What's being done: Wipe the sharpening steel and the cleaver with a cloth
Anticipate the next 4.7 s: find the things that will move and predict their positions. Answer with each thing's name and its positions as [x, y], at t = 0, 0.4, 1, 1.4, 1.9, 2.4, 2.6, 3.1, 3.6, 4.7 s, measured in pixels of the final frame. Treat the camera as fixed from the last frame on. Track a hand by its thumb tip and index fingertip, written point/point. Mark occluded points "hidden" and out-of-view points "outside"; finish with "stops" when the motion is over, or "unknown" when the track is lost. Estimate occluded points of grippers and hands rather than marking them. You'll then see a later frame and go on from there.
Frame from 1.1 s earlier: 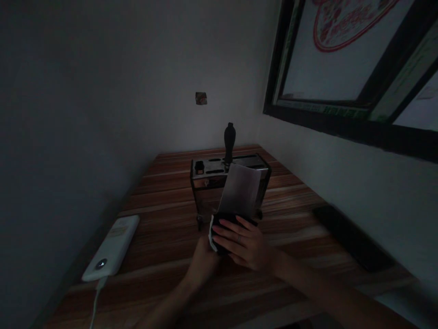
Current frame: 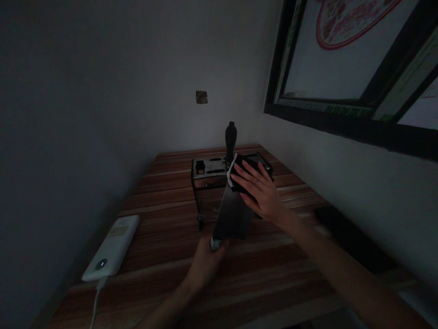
black cloth with white edge: [246, 175] [241, 202] [231, 237] [231, 236] [238, 207] [244, 173] [244, 173] [238, 210] [230, 237] [236, 215]
right hand: [242, 194]/[231, 176] [236, 222]/[223, 206] [228, 259]/[212, 245] [228, 257]/[212, 242] [232, 225]/[220, 209] [235, 193]/[227, 173] [236, 193]/[228, 172] [230, 230]/[218, 212] [226, 261]/[211, 244] [230, 236]/[217, 219]

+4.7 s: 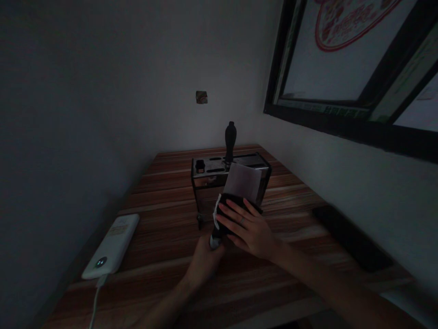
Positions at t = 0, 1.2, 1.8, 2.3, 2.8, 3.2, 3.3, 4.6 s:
black cloth with white edge: [235, 214] [243, 184] [230, 236] [229, 236] [232, 229] [240, 197] [241, 192] [234, 227]
right hand: [229, 234]/[216, 218] [237, 203]/[226, 186] [227, 259]/[212, 243] [226, 259]/[211, 243] [229, 247]/[215, 230] [235, 216]/[223, 200] [236, 210]/[224, 194] [230, 245]/[215, 233]

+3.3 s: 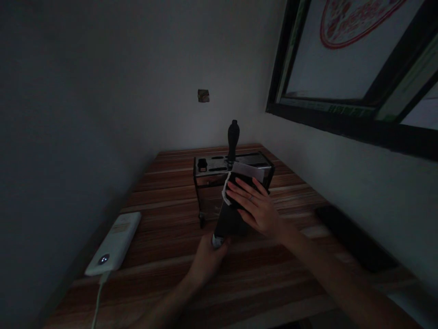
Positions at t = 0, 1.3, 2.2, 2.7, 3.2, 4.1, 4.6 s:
black cloth with white edge: [244, 191] [236, 226] [232, 234] [239, 211] [248, 172] [238, 216] [232, 234]
right hand: [239, 210]/[227, 193] [232, 244]/[217, 232] [231, 254]/[214, 241] [234, 229]/[220, 214] [242, 190]/[231, 173] [232, 236]/[219, 221] [229, 258]/[214, 241]

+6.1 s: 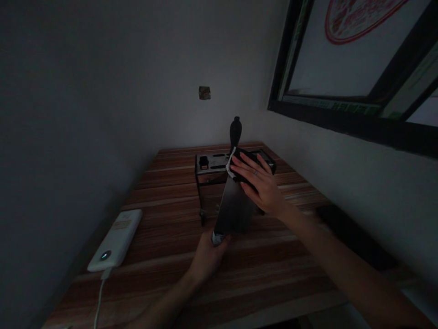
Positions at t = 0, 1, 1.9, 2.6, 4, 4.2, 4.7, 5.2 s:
black cloth with white edge: [246, 166] [234, 233] [233, 230] [244, 179] [234, 234] [234, 234] [234, 233] [240, 208]
right hand: [242, 183]/[230, 168] [230, 254]/[215, 237] [229, 250]/[215, 236] [239, 198]/[227, 183] [230, 255]/[216, 242] [231, 255]/[216, 241] [231, 255]/[216, 240] [236, 226]/[222, 214]

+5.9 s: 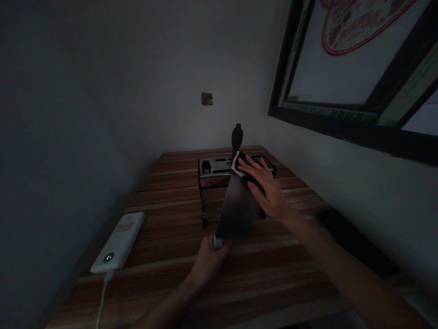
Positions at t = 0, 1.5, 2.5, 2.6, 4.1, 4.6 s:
steel cleaver: [239, 205] [260, 211] [234, 204] [233, 204] hidden hidden
black cloth with white edge: [250, 170] [256, 252] [248, 232] [248, 232] [224, 235] [223, 236]
left hand: [231, 239]/[228, 244] [234, 251]/[235, 242] [241, 246]/[236, 249] [241, 246]/[236, 250] unknown
right hand: [250, 182]/[238, 167] [263, 241]/[265, 227] [243, 215]/[241, 205] [242, 214]/[240, 205] [221, 251]/[202, 243] [220, 254]/[202, 243]

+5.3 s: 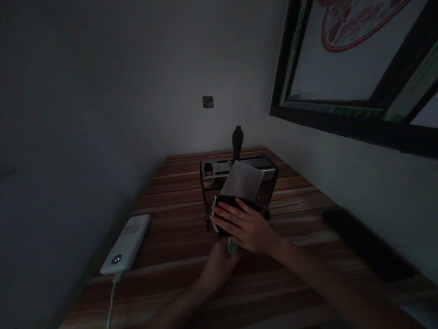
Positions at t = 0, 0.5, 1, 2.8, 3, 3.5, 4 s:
black cloth with white edge: [235, 216] [244, 179] [248, 171] [230, 231] [235, 215] [246, 177] [247, 174]
left hand: [241, 249]/[243, 247] [242, 245]/[238, 251] [242, 246]/[237, 254] [238, 252]/[240, 245] [238, 251]/[242, 249] [241, 247]/[237, 253] [242, 248]/[238, 252]
right hand: [229, 234]/[212, 220] [237, 196]/[227, 176] [241, 187]/[232, 168] [225, 252]/[209, 236] [228, 237]/[214, 219] [239, 192]/[228, 176] [240, 191]/[229, 174]

